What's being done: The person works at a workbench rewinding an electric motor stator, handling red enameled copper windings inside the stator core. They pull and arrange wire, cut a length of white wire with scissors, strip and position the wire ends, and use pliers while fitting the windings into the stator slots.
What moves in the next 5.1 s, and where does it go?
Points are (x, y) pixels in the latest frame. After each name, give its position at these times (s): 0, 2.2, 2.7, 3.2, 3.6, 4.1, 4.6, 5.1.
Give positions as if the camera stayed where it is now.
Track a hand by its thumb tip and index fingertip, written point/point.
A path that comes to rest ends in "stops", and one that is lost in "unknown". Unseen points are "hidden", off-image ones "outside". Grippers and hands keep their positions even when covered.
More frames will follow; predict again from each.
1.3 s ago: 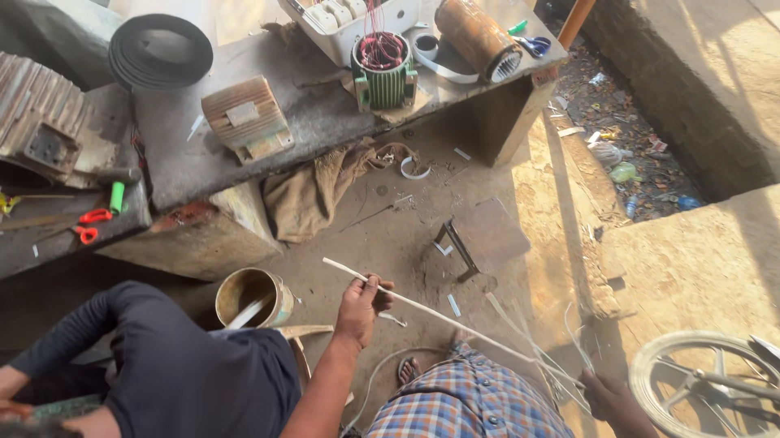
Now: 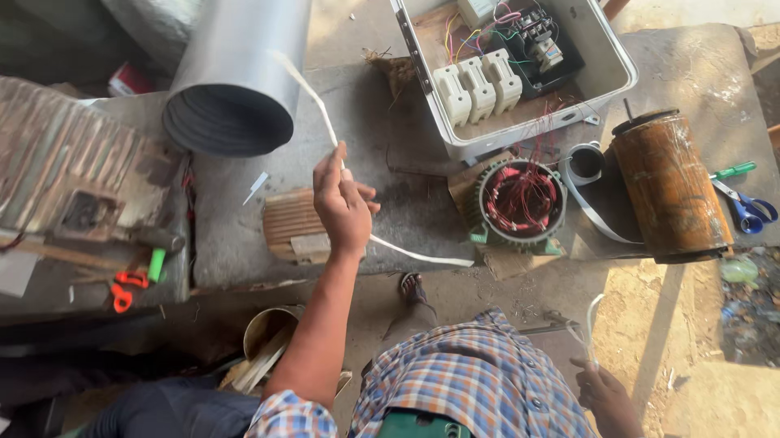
roll of white insulation strip: (585, 164) (585, 164) (585, 164) (585, 164) (585, 164) (585, 164) (585, 164) (569, 172)
thick white wire sleeve: (344, 170) (384, 146) stops
thin white wire sleeve: (590, 328) (455, 199) (396, 144) (359, 136) (382, 165) (403, 175) stops
left hand: (345, 171)/(344, 139) (439, 226)/(453, 218) (398, 196)/(407, 190) (380, 190)/(382, 193) (388, 202)/(383, 207) (395, 219)/(385, 213) (381, 262)/(373, 256) (402, 281)/(391, 268)

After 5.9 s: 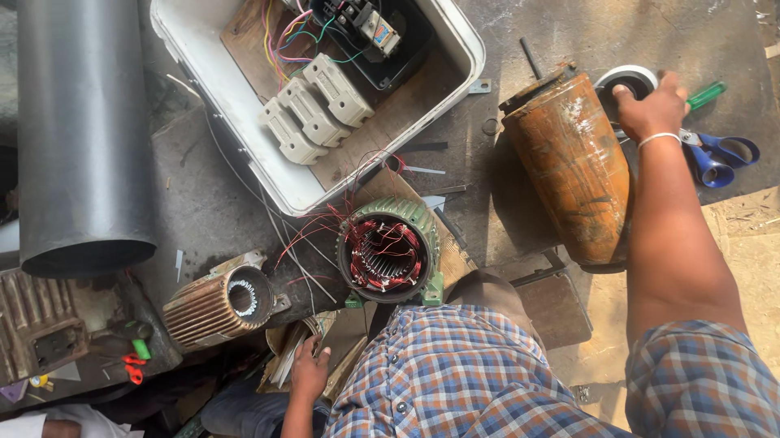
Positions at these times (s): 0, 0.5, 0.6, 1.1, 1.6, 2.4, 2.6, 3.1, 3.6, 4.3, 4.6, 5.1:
long thin metal rod: hidden hidden hidden hidden hidden (353, 189) (351, 188) (357, 209) (755, 171) (721, 219) (717, 215) outside
left hand: (329, 346)/(320, 329) (340, 332)/(331, 318) (343, 335)/(334, 322) (349, 353)/(340, 340) (335, 319)/(330, 307) (326, 203)/(327, 191) (320, 212)/(319, 202) (313, 225)/(315, 205) (275, 233)/(266, 217) (268, 278)/(255, 269) (289, 299)/(280, 287) (304, 320)/(296, 306)
right hand: (611, 82)/(664, 61) (581, 125)/(586, 111) (507, 161)/(506, 152) (426, 181)/(415, 162) (445, 183)/(417, 158) (419, 182)/(414, 163) (410, 168)/(407, 154) (478, 195)/(476, 183) (744, 248)/(753, 237) (714, 262)/(720, 261) (708, 256)/(699, 266) outside

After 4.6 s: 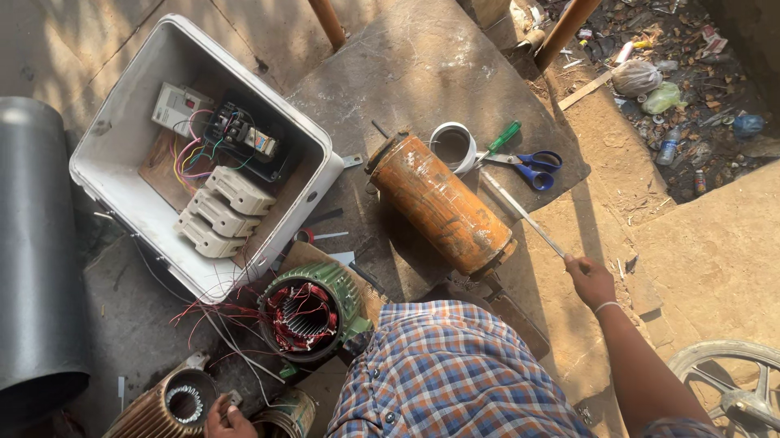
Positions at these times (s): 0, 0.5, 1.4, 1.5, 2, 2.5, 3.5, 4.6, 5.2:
blue-handled scissors: (526, 164) (526, 164) (526, 164) (526, 164) (515, 161) (539, 184) (534, 139) (367, 215) (325, 243)
long thin metal rod: (528, 218) (625, 184) (541, 123) stops
left hand: (226, 395)/(217, 386) (247, 413)/(238, 401) (270, 421)/(260, 409) (273, 424)/(264, 412) (284, 426)/(275, 416) (293, 419)/(285, 409) (290, 430)/(278, 421) (300, 407)/(294, 397) (292, 362)/(281, 345)
right hand: (559, 249)/(563, 259) (600, 176)/(598, 173) (499, 147)/(504, 164) (497, 148)/(507, 166) (519, 195)/(521, 139) (553, 223)/(562, 179) (506, 155)/(563, 141) (368, 236)/(379, 202) (302, 240)/(305, 235)

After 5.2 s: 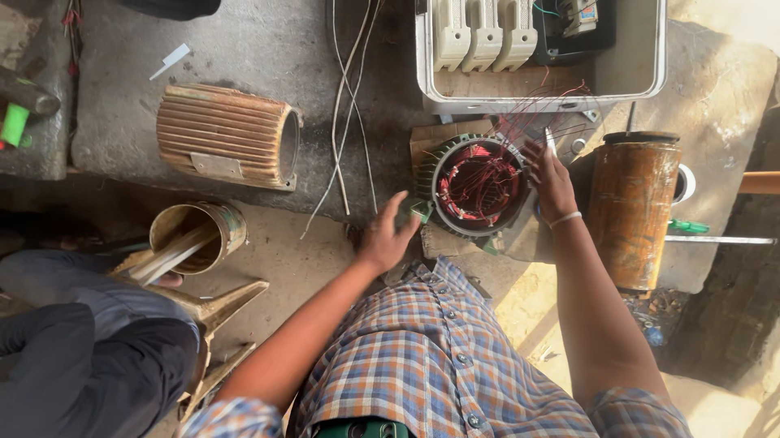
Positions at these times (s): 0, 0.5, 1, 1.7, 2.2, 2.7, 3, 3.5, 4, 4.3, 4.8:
green motor stator with red copper windings: (475, 185) (475, 185) (475, 185) (475, 185) (475, 185) (456, 194) (467, 203) (476, 196) stops
left hand: (413, 216)/(403, 192) (418, 152)/(421, 148) (429, 136)/(432, 130) (485, 120)/(464, 144) (437, 114)/(431, 118) (389, 151)/(403, 173) (415, 152)/(414, 178) (430, 168)/(442, 149) (504, 214)/(505, 199) (448, 106)/(454, 121) (436, 211)/(414, 138)
right hand: (543, 141)/(524, 135) (529, 172)/(504, 166) (514, 228)/(514, 215) (520, 212)/(505, 197) (506, 208)/(501, 192) (457, 149)/(456, 122) (477, 155)/(473, 139) (520, 185)/(524, 166) (501, 230)/(505, 221) (506, 212)/(506, 211) (499, 195)/(495, 196)

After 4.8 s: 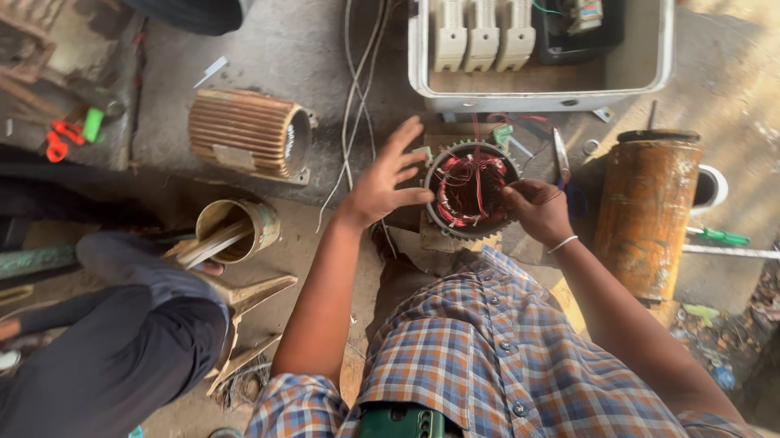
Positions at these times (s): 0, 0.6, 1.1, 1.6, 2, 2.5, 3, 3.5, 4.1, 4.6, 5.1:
thin white wire sleeve: (357, 125) (357, 125) (357, 125) (357, 125) (357, 125) (357, 125) (357, 125) (356, 140) (401, 145) (431, 153) (416, 161)
left hand: (424, 196)/(410, 129) (468, 229)/(450, 225) (449, 220)/(450, 223) (299, 271)/(321, 269) (425, 219)/(427, 212) (456, 234)/(466, 225) (263, 189)/(268, 186) (330, 215)/(328, 213) (429, 243)/(422, 236) (445, 225)/(440, 219) (420, 234)/(419, 216)
right hand: (506, 191)/(503, 193) (677, 162)/(664, 165) (577, 224)/(572, 221) (511, 223)/(506, 214) (538, 211)/(524, 220) (775, 263)/(741, 262) (596, 229)/(597, 224) (532, 274)/(529, 267) (501, 248)/(494, 249) (504, 220)/(510, 223) (479, 262)/(481, 258)

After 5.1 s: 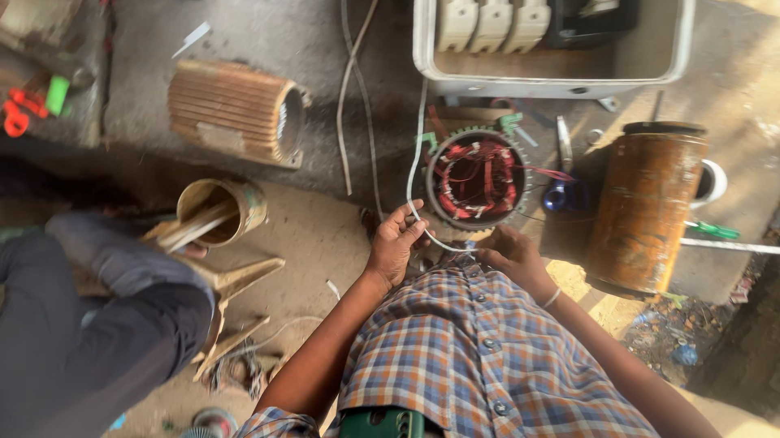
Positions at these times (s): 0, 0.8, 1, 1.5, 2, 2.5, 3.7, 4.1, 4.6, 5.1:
blue-handled scissors: (564, 170) (564, 170) (564, 170) (564, 170) (564, 170) (564, 170) (498, 315) (381, 256) (439, 273) (499, 300)
thin white wire sleeve: (418, 146) (407, 138) (406, 136) (401, 140) (398, 135) (411, 133) (401, 139) (397, 142) (393, 137) (393, 137)
left hand: (422, 224)/(421, 205) (378, 240)/(380, 232) (380, 239)/(380, 232) (367, 252)/(365, 231) (363, 237)/(360, 226) (376, 236)/(378, 230) (364, 235)/(364, 234) (356, 235)/(356, 234) (347, 235)/(349, 227) (350, 197)/(352, 187)
right hand: (481, 254)/(483, 249) (386, 235)/(388, 233) (386, 237)/(386, 234) (379, 237)/(380, 236) (381, 233)/(381, 232) (509, 252)/(508, 255) (501, 323)/(489, 309) (389, 283)/(384, 268) (450, 302)/(445, 294) (521, 348)/(494, 318)

